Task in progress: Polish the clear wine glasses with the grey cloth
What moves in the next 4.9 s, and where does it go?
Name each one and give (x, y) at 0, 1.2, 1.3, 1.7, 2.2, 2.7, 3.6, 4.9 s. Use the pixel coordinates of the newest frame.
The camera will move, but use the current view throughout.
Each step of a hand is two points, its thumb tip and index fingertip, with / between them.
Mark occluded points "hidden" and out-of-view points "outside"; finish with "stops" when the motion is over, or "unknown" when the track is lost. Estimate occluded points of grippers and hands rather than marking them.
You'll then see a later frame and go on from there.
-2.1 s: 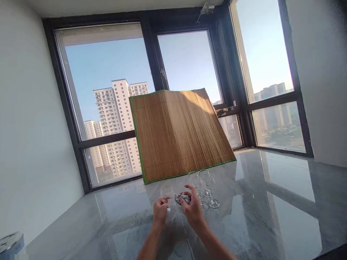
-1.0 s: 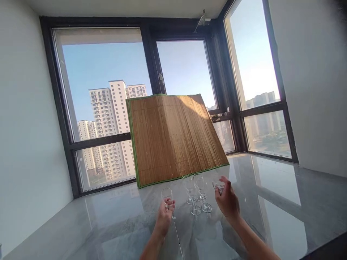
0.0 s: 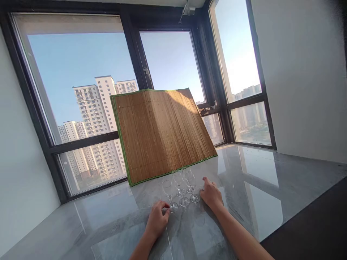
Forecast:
clear wine glass: (169, 195) (135, 197) stops
clear wine glass: (181, 190) (181, 190) (181, 190) (181, 190) (180, 192) (168, 197) (134, 206) (135, 207)
left hand: (171, 209)/(171, 210) (146, 211)/(144, 208) (148, 212)/(144, 209) (187, 219)/(185, 202) (190, 220)/(188, 202) (180, 218)/(179, 209) (135, 229)/(139, 219) (132, 231)/(143, 217)
right hand: (206, 190)/(203, 180) (206, 190)/(204, 180) (206, 190)/(204, 180) (206, 190)/(203, 180) (205, 190)/(203, 181) (206, 191)/(203, 181) (207, 201)/(204, 201) unknown

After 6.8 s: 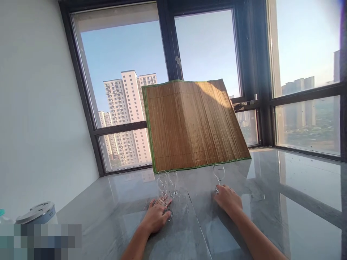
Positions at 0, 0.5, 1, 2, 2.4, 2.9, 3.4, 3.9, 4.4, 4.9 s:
grey cloth: hidden hidden hidden (197, 196) (190, 199) (206, 185) (210, 178) (201, 182) (212, 178) (206, 187)
clear wine glass: (165, 203) (165, 203) (165, 203) (166, 203) (171, 204) (197, 184) (199, 183) (196, 188) (198, 185) (197, 182)
clear wine glass: (219, 178) (206, 182) (181, 192) (176, 192) stops
left hand: (169, 213)/(172, 200) (169, 213)/(172, 200) (170, 213)/(173, 200) (168, 205)/(167, 208) (175, 211)/(175, 209) (200, 188)/(202, 190) (201, 188)/(201, 196) (196, 194)/(197, 196) (197, 190)/(199, 195) (197, 185)/(201, 194)
right hand: (222, 195)/(218, 193) (215, 199)/(205, 194) (195, 214)/(180, 206) (198, 199)/(196, 183) (194, 204)/(189, 189) (209, 186)/(207, 174) (207, 177)/(210, 168) (206, 186)/(197, 172) (210, 180)/(208, 170) (203, 183)/(202, 174)

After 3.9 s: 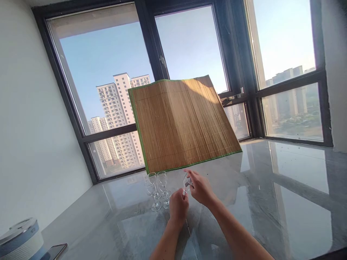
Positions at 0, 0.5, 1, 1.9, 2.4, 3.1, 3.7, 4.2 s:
grey cloth: (188, 181) (200, 176) (194, 186) (203, 183) (191, 192) (190, 187) (191, 186) (200, 180)
clear wine glass: (185, 187) (187, 184) (184, 181) (191, 189) (183, 183) (183, 185) (189, 186) (195, 175)
left hand: (185, 193)/(187, 195) (186, 190)/(188, 194) (184, 184)/(189, 193) (189, 193)/(190, 204) (186, 193)/(191, 192) (185, 200)/(190, 197) (189, 202)/(192, 197) (168, 201)/(170, 207)
right hand: (194, 185)/(184, 171) (198, 179)/(197, 168) (191, 182)/(191, 173) (203, 181)/(197, 172) (188, 184)/(189, 176) (188, 191)/(187, 180) (191, 190)/(191, 180) (201, 183)/(201, 175)

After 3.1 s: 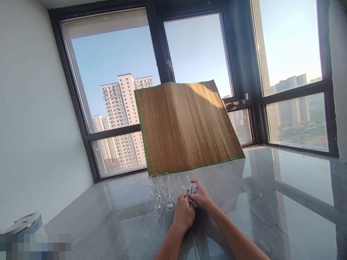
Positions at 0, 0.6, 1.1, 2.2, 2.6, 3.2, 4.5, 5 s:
grey cloth: (193, 190) (194, 189) (202, 184) (195, 190) (196, 191) (192, 205) (187, 186) (190, 187)
clear wine glass: (185, 188) (192, 189) (198, 178) stops
clear wine glass: (168, 196) (168, 196) (166, 198) (176, 192) (177, 192) (179, 192) (177, 192) (182, 193)
left hand: (188, 203)/(192, 200) (192, 206)/(195, 201) (171, 203)/(173, 209) (181, 192)/(179, 194) (180, 195)/(180, 194) (182, 193)/(181, 195) (177, 195)/(178, 194) (177, 200)/(182, 200)
right hand: (190, 195)/(190, 183) (194, 194)/(193, 183) (204, 187)/(204, 179) (198, 193)/(196, 192) (198, 193)/(196, 189) (198, 199)/(193, 186) (189, 194)/(187, 172) (194, 192)/(187, 177)

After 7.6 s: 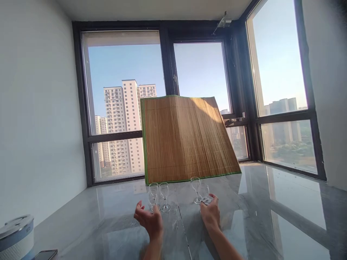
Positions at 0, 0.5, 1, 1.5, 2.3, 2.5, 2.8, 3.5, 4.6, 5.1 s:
grey cloth: (207, 201) (210, 205) (182, 215) (191, 210) (189, 213) (186, 210) (186, 215) (208, 222) (174, 203) (175, 206)
clear wine glass: (153, 202) (154, 201) (178, 212) (180, 209) (180, 211) (179, 210) (180, 212) (186, 194) (187, 191) (187, 191)
left hand: (152, 206)/(141, 201) (158, 206)/(155, 201) (177, 218)/(184, 210) (175, 215)/(178, 202) (173, 217)/(180, 203) (173, 217)/(178, 203) (176, 216)/(181, 206) (188, 196)/(185, 192) (169, 206)/(164, 195) unknown
right hand: (204, 201)/(210, 194) (205, 205)/(212, 196) (188, 221)/(179, 208) (188, 210)/(188, 198) (190, 209)/(192, 200) (189, 213)/(188, 202) (190, 218)/(186, 203) (217, 231)/(203, 208) (177, 210)/(176, 185) (177, 213)/(180, 189)

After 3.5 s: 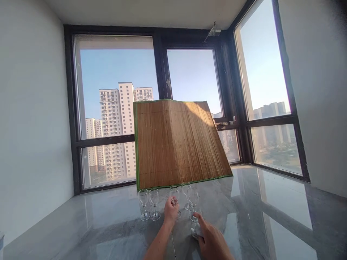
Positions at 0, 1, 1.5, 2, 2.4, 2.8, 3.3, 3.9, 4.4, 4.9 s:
grey cloth: (197, 230) (162, 211) (160, 216) (164, 211) (164, 210) (176, 205) (172, 214) (210, 196) (209, 198) (207, 199)
clear wine glass: (155, 204) (153, 203) (155, 206) (156, 210) (160, 210) (162, 212) (163, 213) (172, 216) (174, 216) (178, 209)
left hand: (178, 202)/(175, 199) (158, 214)/(154, 202) unknown
right hand: (205, 240)/(192, 215) (164, 219)/(164, 192) (163, 223)/(165, 197) (167, 218)/(167, 193) (170, 217)/(163, 197) (177, 209)/(175, 194) (169, 215)/(168, 201) (210, 197)/(212, 187) (211, 201)/(211, 191) (209, 201)/(209, 192)

